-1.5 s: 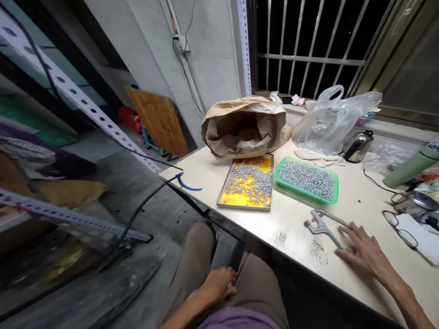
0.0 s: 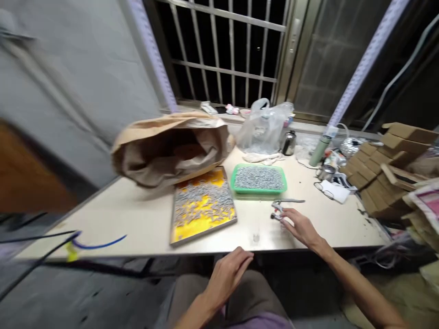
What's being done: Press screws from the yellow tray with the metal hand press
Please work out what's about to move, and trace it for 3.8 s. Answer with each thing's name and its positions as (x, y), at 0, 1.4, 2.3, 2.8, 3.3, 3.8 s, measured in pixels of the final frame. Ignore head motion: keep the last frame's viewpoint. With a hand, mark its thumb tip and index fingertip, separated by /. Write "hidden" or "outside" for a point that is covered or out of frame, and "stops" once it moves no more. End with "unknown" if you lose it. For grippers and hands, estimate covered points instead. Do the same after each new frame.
black-framed glasses: (324, 190) (329, 171) (266, 229) (269, 258) (318, 216) (324, 214)
left hand: (249, 257)/(252, 259) (264, 212)/(265, 217) (255, 214)/(257, 221) (253, 249)/(257, 246) (257, 271)/(256, 250) (200, 278)/(207, 262)
right hand: (284, 218)/(279, 216) (335, 166)/(337, 174) (278, 221)/(276, 221) (278, 255)/(269, 249) (320, 233)/(315, 223) (327, 224)/(328, 221)

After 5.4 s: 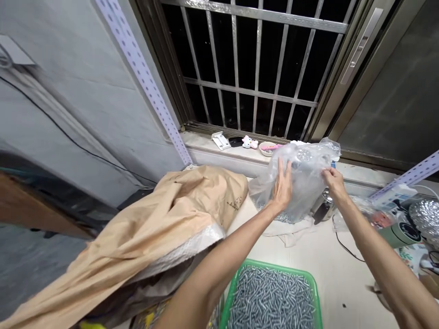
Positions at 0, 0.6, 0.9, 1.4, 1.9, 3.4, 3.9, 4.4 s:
translucent plastic shopping bag: (298, 181) (291, 204) (300, 206) (293, 214) (275, 212) (279, 218) (270, 225) (270, 224)
green plastic basket: (272, 297) (272, 297) (272, 297) (272, 297) (273, 312) (286, 288) (282, 299) (286, 294)
pile of silver screws: (272, 300) (272, 300) (272, 300) (272, 300) (272, 300) (272, 300) (273, 313) (273, 312)
left hand: (288, 182)/(290, 160) (273, 159)/(267, 151) (276, 175)/(278, 176) (248, 224)/(247, 221) (228, 277)/(238, 277) (262, 264)/(269, 270) (225, 280)/(227, 291) (228, 279)/(223, 292)
right hand: (322, 169)/(320, 172) (335, 259)/(333, 275) (345, 231)/(352, 234) (349, 255)/(347, 254) (312, 300)/(301, 299) (334, 268)/(325, 261) (309, 296)/(308, 299) (315, 297)/(312, 304)

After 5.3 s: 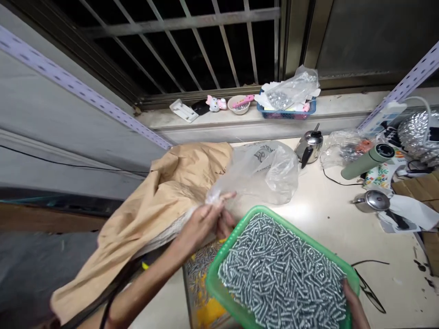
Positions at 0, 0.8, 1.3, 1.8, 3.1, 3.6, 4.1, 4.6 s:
translucent plastic shopping bag: (261, 174) (252, 174) (239, 159) (235, 145) (252, 145) (226, 142) (226, 139) (249, 156)
green plastic basket: (281, 274) (277, 196) (267, 164) (258, 139) (315, 236) (276, 215) stops
pile of silver screws: (281, 274) (282, 195) (269, 168) (258, 143) (234, 161) stops
left hand: (229, 200)/(236, 208) (258, 213)/(274, 215) (229, 149)/(246, 143) (196, 99)/(212, 99) (200, 74)/(203, 72) (220, 162)/(221, 141) (264, 195)/(256, 178) (269, 186)/(266, 176)
right hand: (337, 279)/(322, 267) (304, 187)/(290, 183) unknown

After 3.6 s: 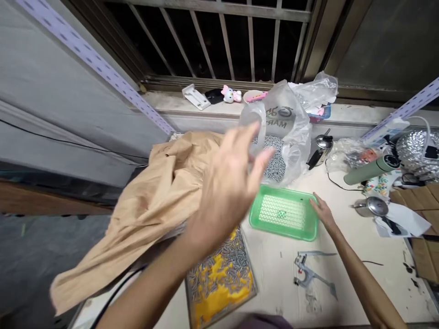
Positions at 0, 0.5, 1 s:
translucent plastic shopping bag: (278, 135) (278, 133) (293, 152)
left hand: (274, 154)/(266, 134) (275, 193)/(268, 175) (280, 184)/(277, 174)
right hand: (311, 199)/(311, 196) (286, 166)/(283, 165) (297, 163)/(297, 158)

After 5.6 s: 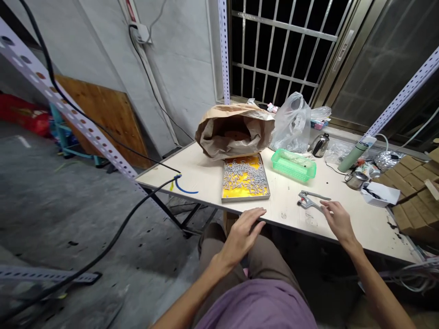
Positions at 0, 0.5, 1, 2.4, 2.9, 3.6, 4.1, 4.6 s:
metal hand press: (310, 201) (310, 201) (314, 196) (294, 199) (286, 203) stops
left hand: (261, 224)/(265, 215) (238, 227)/(243, 224) (267, 230)/(271, 229) (281, 204)/(276, 212) (279, 210)/(274, 217) (278, 213)/(276, 216) (276, 217)/(277, 219) (276, 218)/(276, 218)
right hand: (323, 204)/(319, 202) (322, 214)/(318, 208) (296, 188)/(294, 189) (301, 208)/(296, 208) (295, 212)/(289, 211) (294, 206)/(292, 196) (291, 209)/(291, 198) (291, 209)/(290, 198)

